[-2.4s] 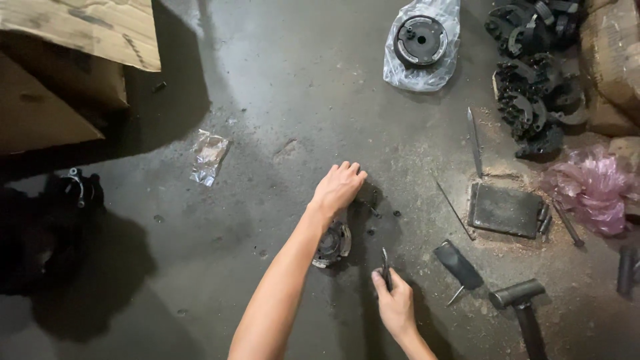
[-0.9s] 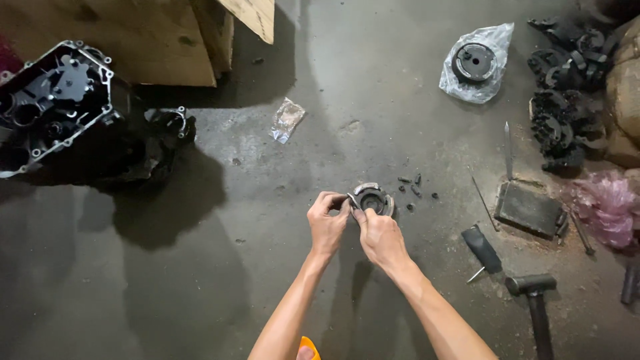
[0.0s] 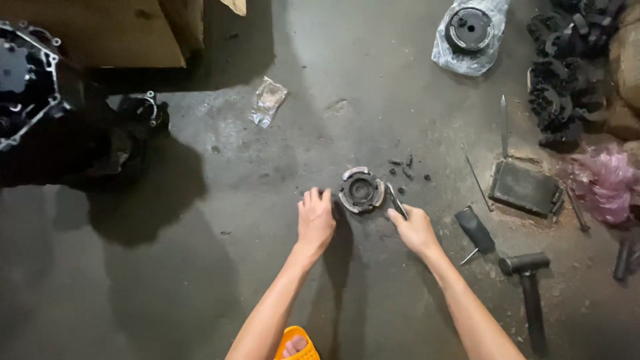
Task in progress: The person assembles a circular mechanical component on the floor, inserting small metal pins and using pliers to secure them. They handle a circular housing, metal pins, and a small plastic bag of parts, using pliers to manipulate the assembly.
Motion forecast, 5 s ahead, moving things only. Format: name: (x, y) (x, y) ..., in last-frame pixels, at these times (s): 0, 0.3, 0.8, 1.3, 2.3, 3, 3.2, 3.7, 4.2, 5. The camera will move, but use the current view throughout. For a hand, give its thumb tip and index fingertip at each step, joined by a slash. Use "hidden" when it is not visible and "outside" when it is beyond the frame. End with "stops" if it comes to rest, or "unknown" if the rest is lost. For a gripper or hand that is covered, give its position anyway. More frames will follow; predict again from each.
metal pliers: (397, 204) (400, 210) (386, 228) (381, 218) (379, 213) (378, 214) (376, 216) (376, 216) (376, 216) (392, 215)
small dark spring: hidden hidden hidden hidden (321, 203) (358, 201) hidden hidden hidden hidden
left hand: (331, 214)/(327, 195) (368, 212)/(358, 167) (361, 214)/(366, 167) (361, 215)/(369, 164) (325, 208)/(321, 206) (364, 205)/(367, 204) (363, 203)/(361, 201) (363, 203)/(357, 199) (362, 213)/(360, 205) (352, 208)/(360, 202)
right hand: (390, 214)/(392, 223) (400, 219)/(398, 234) (386, 236)/(387, 246) (379, 227)/(386, 240) (375, 219)/(381, 237) (375, 222)/(378, 236) (376, 224)/(377, 234) (375, 226)/(377, 235) (378, 223)/(379, 236) (381, 209)/(399, 212)

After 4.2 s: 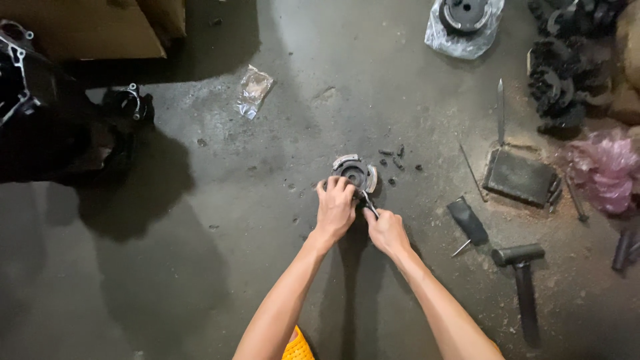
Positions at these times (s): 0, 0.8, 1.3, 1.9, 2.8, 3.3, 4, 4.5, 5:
metal pliers: (370, 205) (386, 205) (387, 202) (386, 204) (404, 218) (409, 198) (416, 169) (346, 186) (345, 178)
small dark spring: hidden hidden hidden hidden (371, 129) (351, 144) (318, 167) (315, 178) (320, 173)
left hand: (355, 202)/(353, 194) (344, 198)/(353, 191) (346, 200)/(354, 193) (346, 199)/(354, 191) (364, 134)/(371, 126) (387, 143)/(388, 134) (327, 171)/(330, 164) (325, 178)/(326, 174) (330, 178)/(327, 171)
right hand: (371, 213)/(373, 225) (375, 198)/(393, 202) (375, 194)/(389, 197) (373, 199)/(390, 199) (407, 224)/(415, 232) (400, 216)/(401, 221) (407, 185)/(401, 183) (352, 193)/(358, 209) (348, 187)/(354, 199)

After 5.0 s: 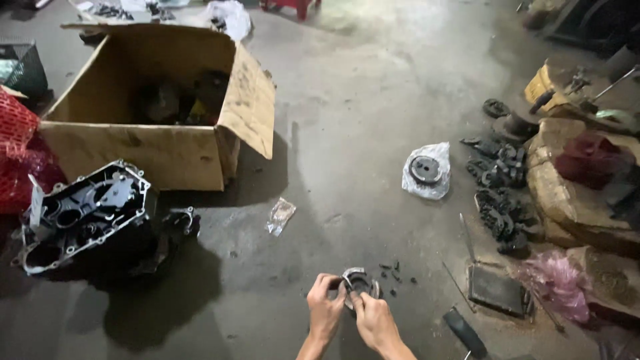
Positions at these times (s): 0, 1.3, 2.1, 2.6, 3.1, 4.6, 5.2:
metal pliers: (352, 292) (406, 320) (369, 317) (370, 317) (373, 320) (363, 324) (364, 326)
small dark spring: (335, 285) hidden hidden (297, 293) (316, 301) (321, 305) (330, 305)
left hand: (343, 289)/(341, 284) (361, 311)/(356, 269) (351, 315)/(352, 268) (303, 298)/(303, 291) (319, 305)/(314, 303) (327, 307)/(327, 304) (337, 308)/(336, 306)
right hand: (356, 299)/(360, 312) (405, 327)/(401, 341) (370, 327)/(374, 338) (367, 322)/(374, 336) (368, 329)/(374, 335) (359, 335)/(366, 334) (362, 336)/(365, 335)

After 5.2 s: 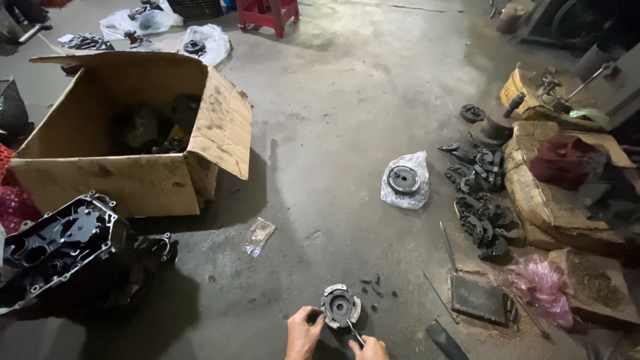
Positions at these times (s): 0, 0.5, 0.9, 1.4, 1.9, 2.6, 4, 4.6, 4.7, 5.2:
metal pliers: (355, 334) (352, 334) (353, 333) (354, 334) (351, 333) (351, 333) (353, 333) (369, 328) stops
left hand: (323, 317)/(321, 316) (322, 315)/(322, 314) (322, 316)/(322, 314) (329, 316)/(330, 316) (335, 315)/(333, 315) (337, 324)/(333, 320) (337, 327)/(332, 316) (329, 320)/(336, 318) stops
right hand: (353, 344)/(357, 343) (349, 345)/(355, 343) (351, 344)/(354, 343) (353, 343)/(356, 346) (352, 344)/(354, 348) (353, 342)/(355, 355) (351, 346)/(360, 345) (357, 320)/(368, 323) (357, 321)/(369, 323) (357, 318)/(370, 317)

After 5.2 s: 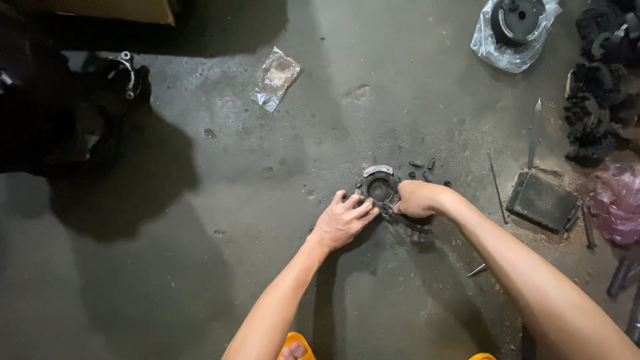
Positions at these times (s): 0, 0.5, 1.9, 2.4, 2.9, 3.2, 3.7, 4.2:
round clutch assembly: (380, 189) (379, 189) (384, 192) (385, 193) (354, 187) (353, 187) (355, 187) (348, 198)
metal pliers: (408, 220) (407, 220) (387, 207) (471, 206) (500, 208) (494, 199) (483, 183) (483, 183)
black-handled tool with metal pin: (498, 257) (498, 257) (498, 257) (498, 257) (494, 232) (529, 190) (522, 183) (517, 181)
left hand: (366, 212)/(374, 209) (365, 213)/(373, 210) (354, 222)/(369, 210) (398, 210)/(372, 172) (355, 211)/(350, 170) (353, 210)/(349, 170) (352, 213)/(351, 171) (357, 217)/(346, 179)
right hand: (397, 212)/(409, 211) (394, 215)/(408, 214) (392, 219)/(393, 221) (462, 214)/(465, 215) (478, 211)/(494, 218) (511, 189)/(520, 195) (498, 192)/(509, 189) (434, 195)/(457, 174)

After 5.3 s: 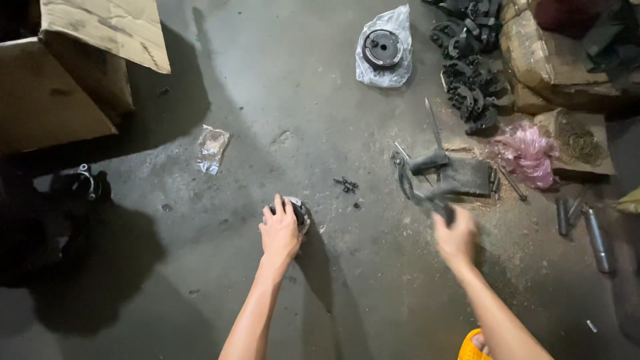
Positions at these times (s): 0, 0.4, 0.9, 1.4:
metal hammer: (440, 207) (378, 165) (378, 172) (378, 172)
long flat screwdriver: (434, 124) (434, 124) (435, 127) (411, 111)
right hand: (437, 214)/(443, 215) (395, 151)/(398, 150) (433, 125)/(440, 123) (425, 120)/(434, 117)

